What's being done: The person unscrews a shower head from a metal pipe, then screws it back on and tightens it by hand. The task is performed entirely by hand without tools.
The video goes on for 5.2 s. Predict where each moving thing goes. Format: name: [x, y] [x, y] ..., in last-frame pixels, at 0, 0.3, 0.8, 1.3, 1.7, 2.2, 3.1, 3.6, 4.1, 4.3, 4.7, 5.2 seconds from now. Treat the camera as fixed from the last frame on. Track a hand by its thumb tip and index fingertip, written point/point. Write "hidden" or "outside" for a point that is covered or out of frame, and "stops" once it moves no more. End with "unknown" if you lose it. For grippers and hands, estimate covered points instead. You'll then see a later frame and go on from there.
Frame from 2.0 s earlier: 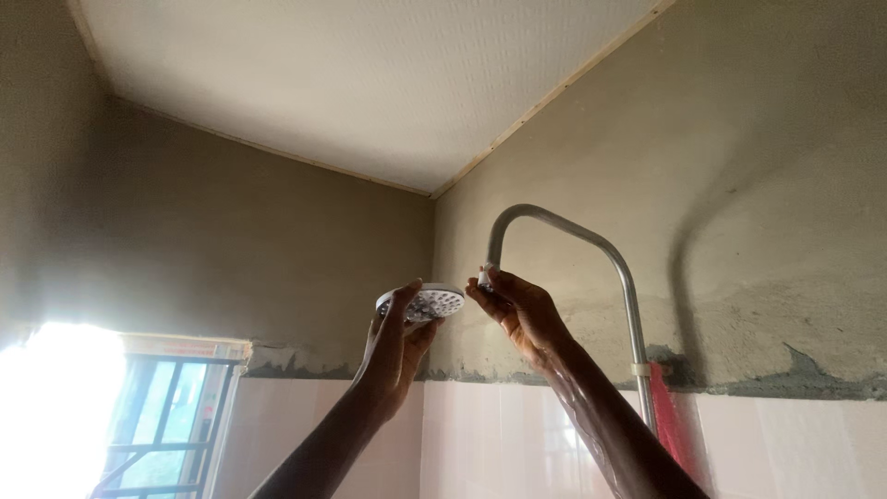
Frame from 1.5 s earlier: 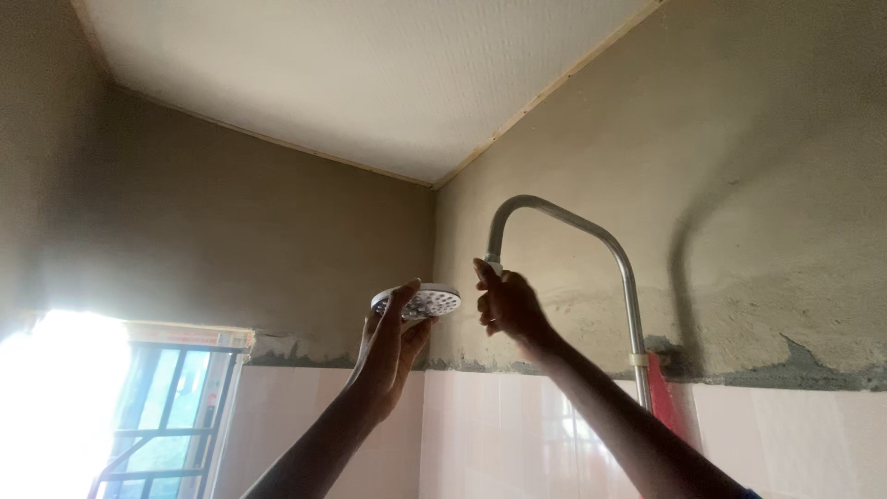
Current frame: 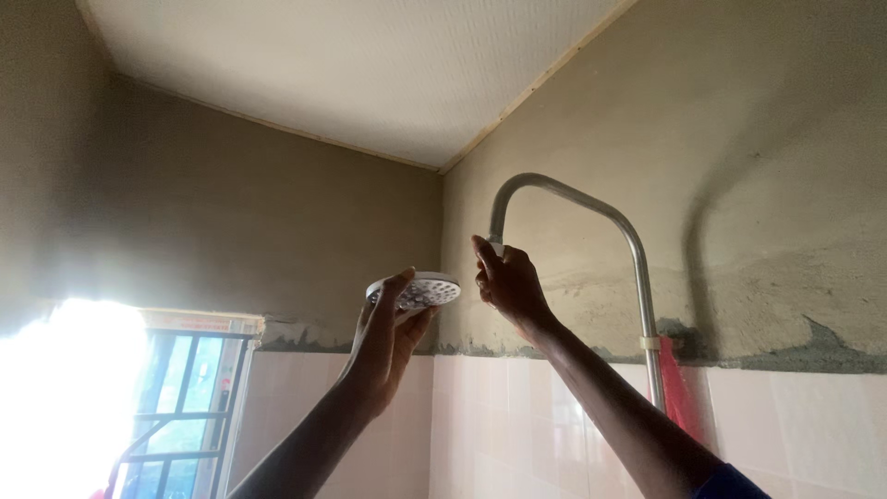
round white shower head: [414, 290] [417, 291] [422, 300] [469, 287] [492, 283] [493, 274] [491, 276] stops
left hand: [404, 280]/[409, 282] [405, 277]/[415, 282] [406, 287]/[417, 292] [452, 279]/[466, 280] [472, 284]/[486, 281] [480, 271]/[490, 271] [502, 294]/[443, 260] [465, 265]/[480, 270] [517, 275]/[450, 261] [480, 271]/[466, 272] [486, 261]/[481, 271] [541, 269]/[438, 257]
right hand: [473, 239]/[481, 270] [477, 234]/[482, 268] [489, 234]/[478, 271] [510, 310]/[509, 285] [528, 288]/[528, 284] [527, 278]/[530, 277] [512, 287]/[525, 281] [510, 283]/[522, 281] [514, 278]/[522, 274] [509, 281]/[520, 281] [518, 290]/[518, 263] [550, 268]/[539, 242]

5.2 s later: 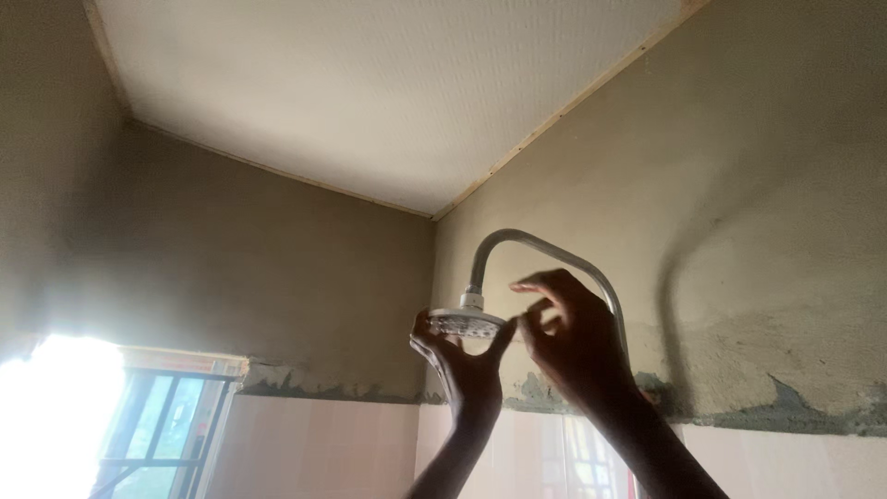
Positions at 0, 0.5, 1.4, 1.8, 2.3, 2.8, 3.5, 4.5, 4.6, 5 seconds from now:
left hand: [518, 321]/[423, 305] [508, 333]/[433, 302] [485, 321]/[444, 315] [447, 323]/[444, 319] [476, 323]/[439, 319] [446, 311]/[470, 323] [468, 323]/[466, 327] [514, 359]/[413, 301] [509, 362]/[425, 314] [461, 313]/[464, 313]
right hand: [525, 321]/[516, 296] [495, 340]/[490, 325] [482, 344]/[498, 306] [485, 331]/[496, 333] [487, 333]/[496, 314] [496, 334]/[504, 332] [499, 330]/[507, 322] [491, 333]/[495, 322] [496, 330]/[498, 318] [501, 339]/[504, 321]

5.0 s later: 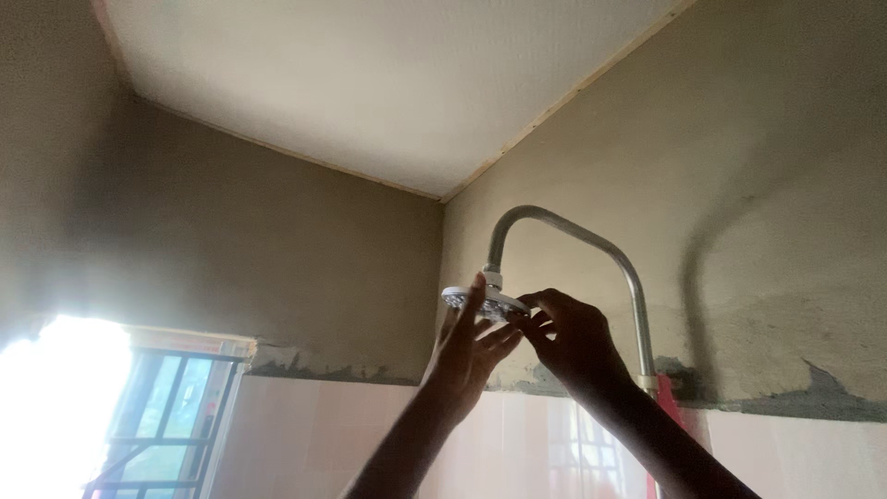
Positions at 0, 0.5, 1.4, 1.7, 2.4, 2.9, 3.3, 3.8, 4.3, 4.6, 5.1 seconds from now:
left hand: [478, 292]/[477, 294] [544, 309]/[439, 270] [517, 322]/[485, 269] [531, 353]/[454, 297] [509, 296]/[442, 286] [527, 320]/[445, 279] [513, 334]/[457, 301] [480, 294]/[474, 291] [539, 305]/[441, 269] [526, 322]/[491, 273] [532, 331]/[453, 264]
right hand: [518, 320]/[522, 302] [585, 398]/[589, 338] [505, 318]/[513, 302] [511, 314]/[520, 308] [529, 320]/[518, 281] [493, 322]/[498, 294] [508, 313]/[518, 309] [517, 316]/[523, 301] [537, 300]/[525, 264] [520, 315]/[521, 281] [509, 319]/[516, 309]

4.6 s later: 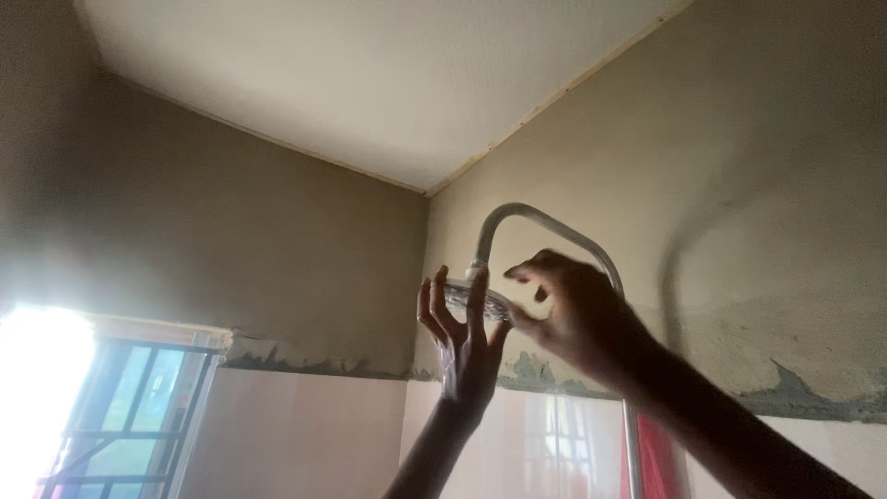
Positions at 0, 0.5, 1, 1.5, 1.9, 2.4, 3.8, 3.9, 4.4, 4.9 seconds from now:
round white shower head: [477, 299] [473, 299] [473, 301] [467, 302] [474, 311] [463, 322] [527, 302] [528, 287] [517, 264] [530, 308]
left hand: [513, 320]/[480, 271] [520, 330]/[443, 261] [461, 315]/[439, 295] [453, 309]/[439, 300] [453, 326]/[439, 316] [446, 341]/[438, 336] [421, 498]/[432, 462] outside/[431, 479] outside/[425, 478] [435, 393]/[438, 357]
right hand: [509, 314]/[510, 280] [497, 317]/[504, 308] [501, 317]/[507, 302] [486, 317]/[488, 285] [492, 327]/[499, 302] [465, 367]/[454, 298] [502, 283]/[560, 282] [497, 265]/[560, 261] [475, 249]/[554, 241] [491, 283]/[574, 283]

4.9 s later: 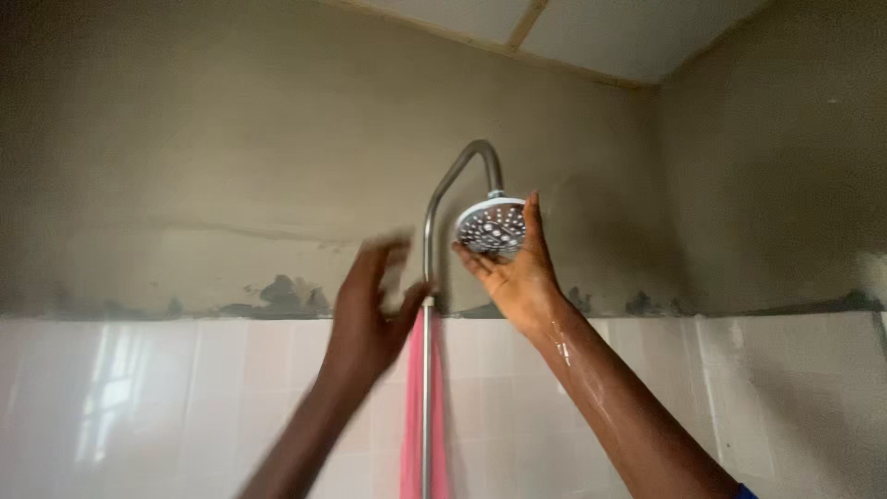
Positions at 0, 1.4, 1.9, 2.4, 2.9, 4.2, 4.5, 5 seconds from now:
round white shower head: [495, 226] [506, 222] [506, 226] [509, 223] [503, 223] [514, 222] stops
left hand: [430, 294]/[409, 256] [477, 237]/[474, 230] [493, 236]/[488, 228] [499, 242]/[484, 217] [490, 240]/[482, 229] [507, 231]/[497, 222] [501, 244]/[491, 220] [491, 241]/[477, 233]
right hand: [539, 202]/[511, 216] [523, 235]/[529, 215] [525, 243]/[535, 233] [529, 231]/[535, 224] [523, 238]/[528, 226] [534, 244]/[545, 212] [528, 238]/[542, 234] [530, 234]/[536, 215]

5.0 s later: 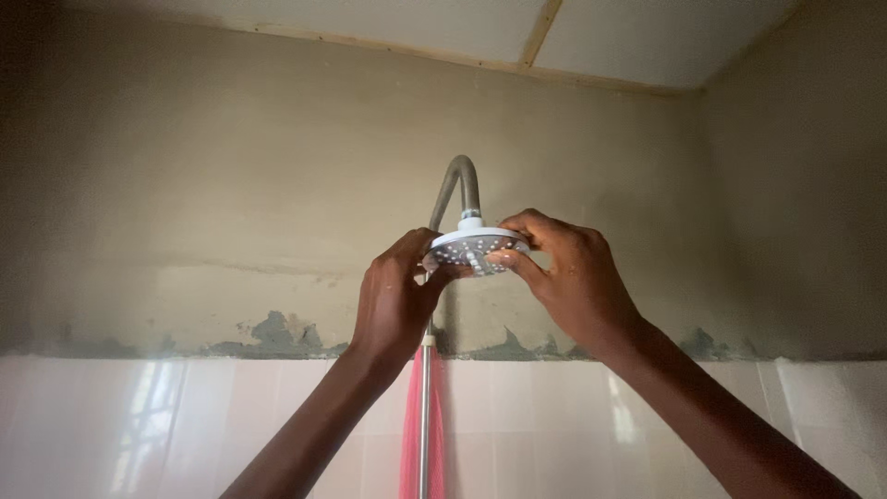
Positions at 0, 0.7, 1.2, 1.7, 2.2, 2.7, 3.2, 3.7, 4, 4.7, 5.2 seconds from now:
round white shower head: [477, 251] [479, 250] [475, 247] [478, 248] [476, 248] [476, 267] [479, 270] [456, 316] [459, 306] [476, 304] [492, 308]
left hand: [455, 271]/[439, 261] [468, 272]/[451, 262] [461, 263]/[455, 253] [463, 257]/[453, 249] [479, 257]/[465, 222] [461, 285]/[442, 266] [465, 283]/[455, 268] [436, 328]/[432, 318] [437, 322]/[428, 309] [455, 312]/[456, 300] [472, 316]/[471, 306]
right hand: [499, 261]/[507, 237] [507, 267]/[518, 244] [500, 271]/[521, 262] [491, 267]/[486, 230] [485, 272]/[496, 255] [486, 289]/[501, 272] [494, 292]/[504, 268] [480, 216]/[501, 182] [439, 243]/[450, 201] [435, 235]/[461, 236] [433, 234]/[457, 245]

